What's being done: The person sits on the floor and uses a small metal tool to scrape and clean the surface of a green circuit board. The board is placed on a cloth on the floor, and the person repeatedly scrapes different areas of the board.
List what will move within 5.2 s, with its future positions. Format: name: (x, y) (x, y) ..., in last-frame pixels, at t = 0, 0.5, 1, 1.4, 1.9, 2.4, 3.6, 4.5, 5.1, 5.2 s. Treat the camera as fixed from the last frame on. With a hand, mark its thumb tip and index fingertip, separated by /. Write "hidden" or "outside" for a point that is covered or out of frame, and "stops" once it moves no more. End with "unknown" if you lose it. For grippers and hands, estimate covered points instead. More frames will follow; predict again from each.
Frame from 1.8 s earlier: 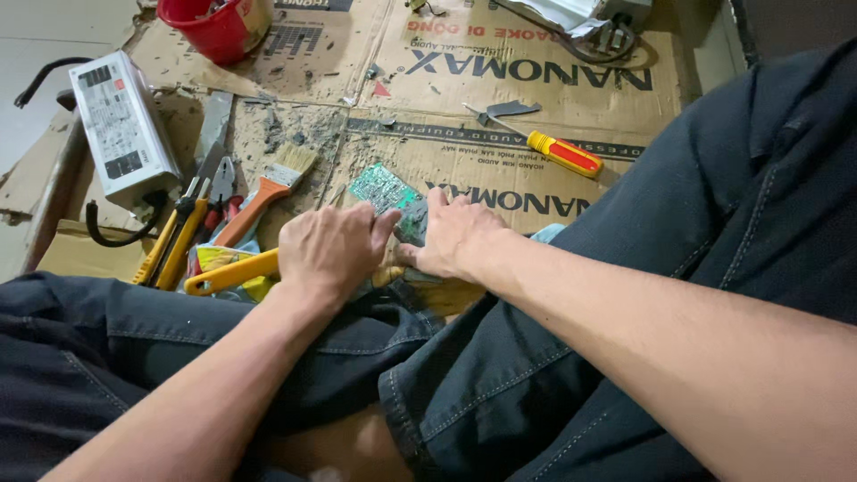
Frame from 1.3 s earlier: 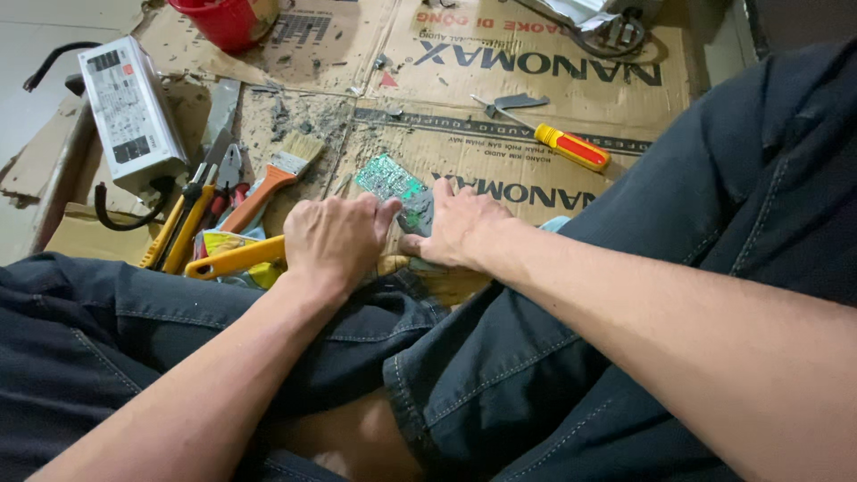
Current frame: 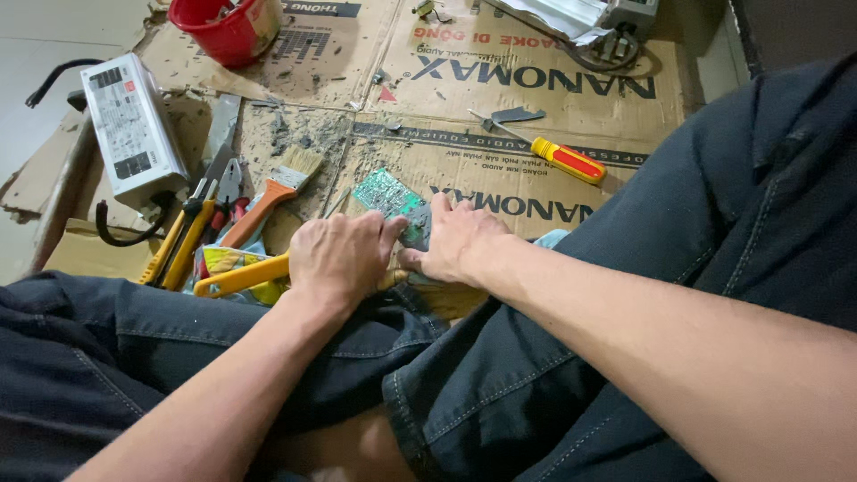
yellow-handled knife: (277, 268) (278, 264) (280, 264) (285, 265) (282, 271) (281, 275) (234, 256) (232, 264) stops
small metal scraping tool: hidden hidden (334, 211) (334, 211) (334, 211) (334, 211) (334, 211) (333, 238) (321, 196) (330, 200)
left hand: (398, 213)/(370, 250) (399, 220)/(371, 246) (403, 221)/(376, 249) (412, 221)/(381, 253) (415, 230)/(386, 253) (406, 229)/(376, 253) (330, 250)/(308, 228) (308, 217)/(306, 230) (315, 223)/(310, 234) (349, 236)/(352, 236)
right hand: (393, 256)/(448, 218) (399, 257)/(452, 218) (400, 256)/(454, 220) (397, 250)/(452, 217) (399, 256)/(454, 215) (399, 244)/(449, 216) (429, 232)/(448, 196) (413, 231)/(439, 198) stops

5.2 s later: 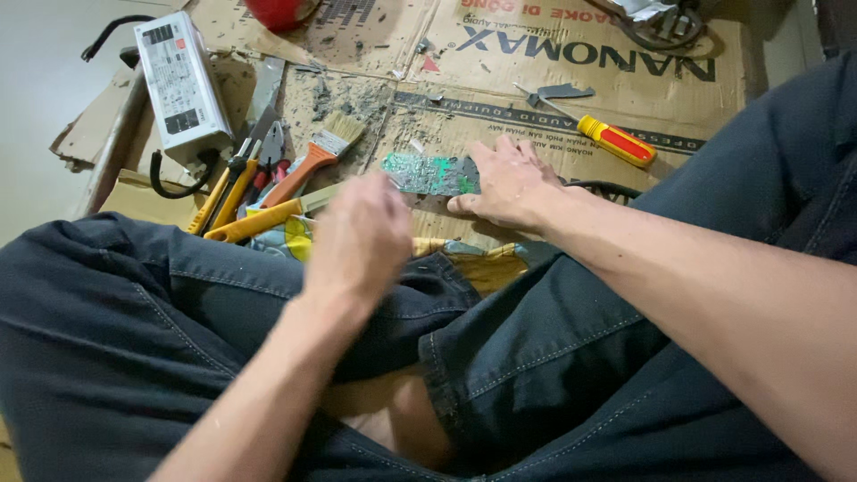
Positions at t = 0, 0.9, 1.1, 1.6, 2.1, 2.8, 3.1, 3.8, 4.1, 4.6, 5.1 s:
green circuit board with gray coating: (447, 175) (441, 182) (440, 181) (444, 178) (440, 176) (435, 186) (433, 186) (427, 184) (430, 179) (430, 178) (449, 185)
small metal scraping tool: (373, 163) (440, 207) (440, 205) (441, 201) (426, 205) (430, 207) (433, 207) (433, 196) hidden hidden hidden
left hand: (391, 198)/(392, 201) (431, 244)/(433, 219) (433, 245)/(433, 218) (431, 243)/(435, 213) (431, 230)/(432, 205) (422, 221)/(434, 217) (431, 237)/(431, 231) (441, 217)/(436, 226) (422, 204)/(425, 214) (421, 207)/(426, 211) (420, 177)/(412, 178)
right hand: (448, 206)/(477, 169) (453, 205)/(464, 167) (454, 211)/(466, 164) (451, 205)/(465, 162) (467, 154)/(470, 166) (442, 215)/(453, 170) (452, 215)/(456, 175) (448, 212)/(455, 174) (452, 204)/(452, 172) (451, 206)/(451, 170) (438, 188)/(446, 171)

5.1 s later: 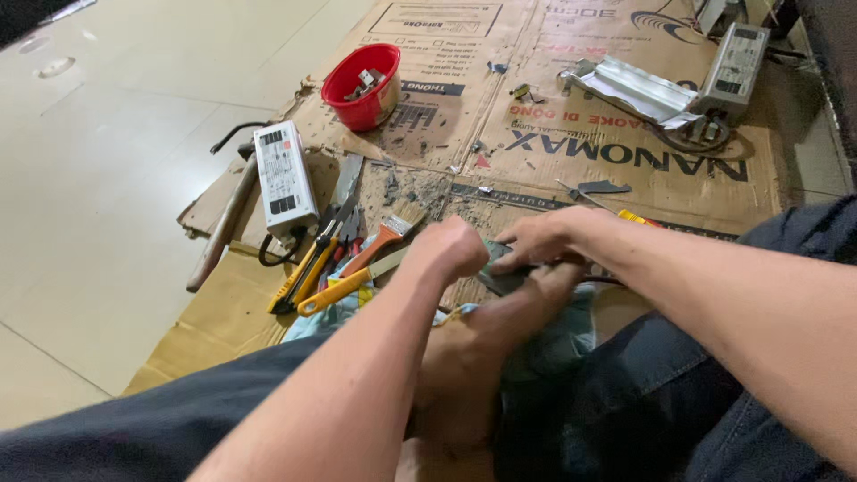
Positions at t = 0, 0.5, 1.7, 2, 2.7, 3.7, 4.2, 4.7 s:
green circuit board with gray coating: (498, 265) (490, 258) (470, 276) (468, 279) (464, 284) (465, 281) (463, 280) (460, 276)
left hand: (475, 260)/(467, 259) (440, 220)/(431, 241) (467, 331)/(469, 325) (461, 327)/(469, 322) (464, 325)/(470, 330) (480, 306)/(480, 314) (468, 316)/(470, 297) (455, 313)/(467, 309)
right hand: (489, 268)/(495, 251) (485, 268)/(487, 247) (479, 297)/(499, 258) (477, 306)/(492, 260) (479, 305)/(486, 260) (484, 301)/(491, 261) (483, 301)/(487, 258) (464, 285)/(495, 266)

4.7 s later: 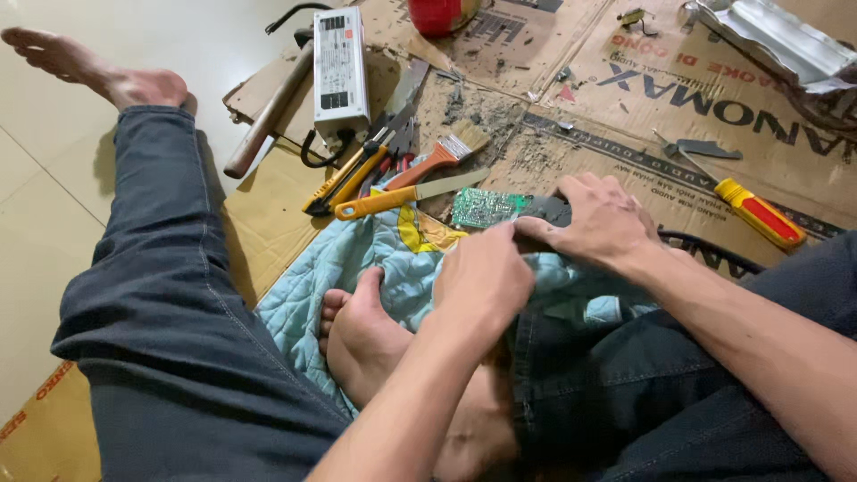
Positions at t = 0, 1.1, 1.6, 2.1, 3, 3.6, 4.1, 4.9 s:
green circuit board with gray coating: (521, 209) (527, 216) (520, 217) (520, 215) (519, 206) (518, 212) (519, 217) (516, 225)
small metal scraping tool: hidden (511, 249) (522, 232) (525, 226) (521, 207) (499, 251) (504, 260) (518, 246)
left hand: (507, 249)/(518, 249) (504, 274)/(510, 249) (517, 262)/(516, 256) (519, 257)/(519, 242) (516, 232)/(521, 239) (493, 270)/(499, 246) (500, 279)/(504, 256) (517, 261)/(514, 273)
right hand: (520, 222)/(557, 210) (571, 184)/(570, 186) (525, 252)/(546, 202) (539, 249)/(551, 202) (533, 228)/(548, 203) (518, 214)/(544, 213) (545, 197)/(557, 212) (516, 259)/(541, 213)

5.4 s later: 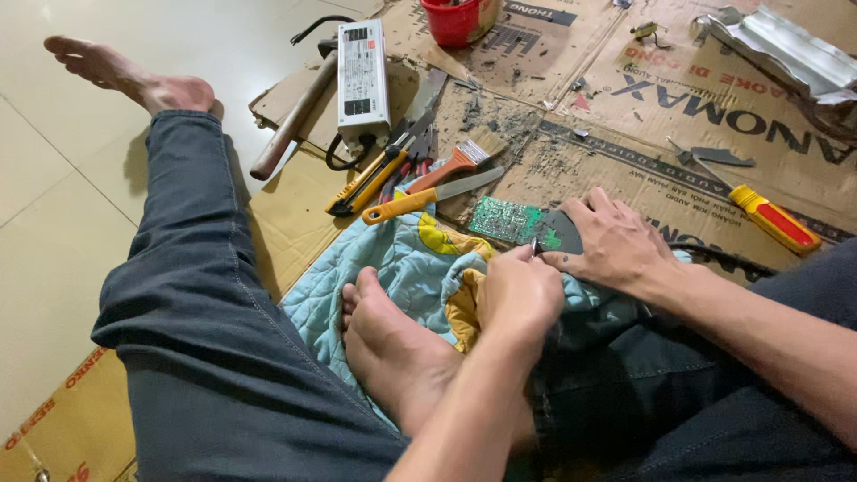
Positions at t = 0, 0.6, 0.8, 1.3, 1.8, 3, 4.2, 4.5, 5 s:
small metal scraping tool: (533, 246) (533, 244) (534, 246) (532, 245) (534, 239) hidden (514, 244) (512, 239) (511, 234)
left hand: (535, 261)/(540, 249) (523, 263)/(531, 269) (528, 275)/(530, 265) (527, 264)/(539, 268) (539, 258)/(538, 260) (533, 239)/(535, 252) (506, 282)/(506, 252) (512, 256)/(514, 243) (509, 267)/(507, 242)
right hand: (544, 260)/(562, 216) (537, 263)/(558, 217) (533, 265)/(560, 216) (539, 261)/(562, 221) (537, 260)/(565, 218) (550, 262)/(563, 225) (526, 270)/(568, 227) stops

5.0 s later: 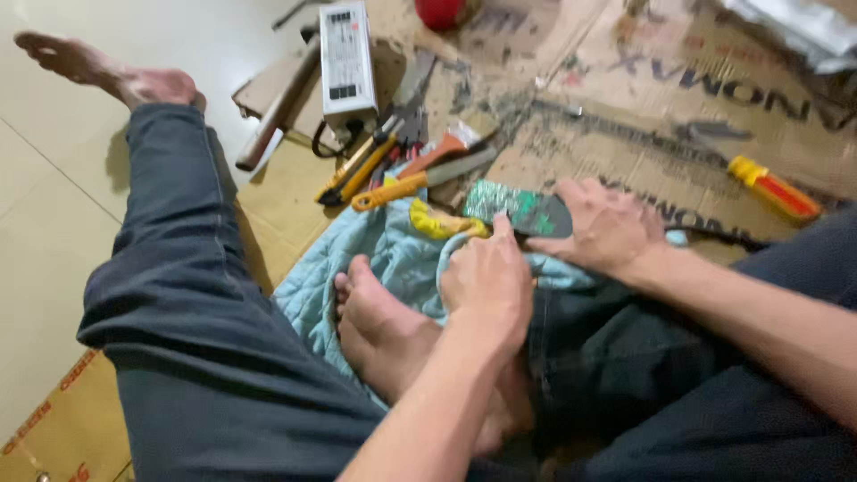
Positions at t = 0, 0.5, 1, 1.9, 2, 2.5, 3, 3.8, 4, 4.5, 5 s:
green circuit board with gray coating: (525, 210) (523, 209) (523, 210) (524, 208) (527, 209) (525, 207) (534, 200) (549, 192) stops
left hand: (503, 249)/(500, 224) (505, 256)/(506, 227) (508, 254)/(503, 233) (505, 246)/(508, 232) (505, 247)/(505, 239) (514, 253)/(514, 241) (522, 236)/(522, 236) (531, 226)/(525, 223) (536, 213)/(535, 213) (533, 227)/(527, 222) (542, 208)/(536, 220)
right hand: (522, 249)/(560, 204) (522, 241)/(561, 202) (521, 245)/(563, 204) (521, 245)/(564, 204) (519, 246)/(566, 205) (521, 245)/(569, 207) (541, 239)/(580, 208) (546, 230)/(591, 206) (560, 230)/(587, 211) (563, 237)/(589, 211) (579, 231)/(597, 195)

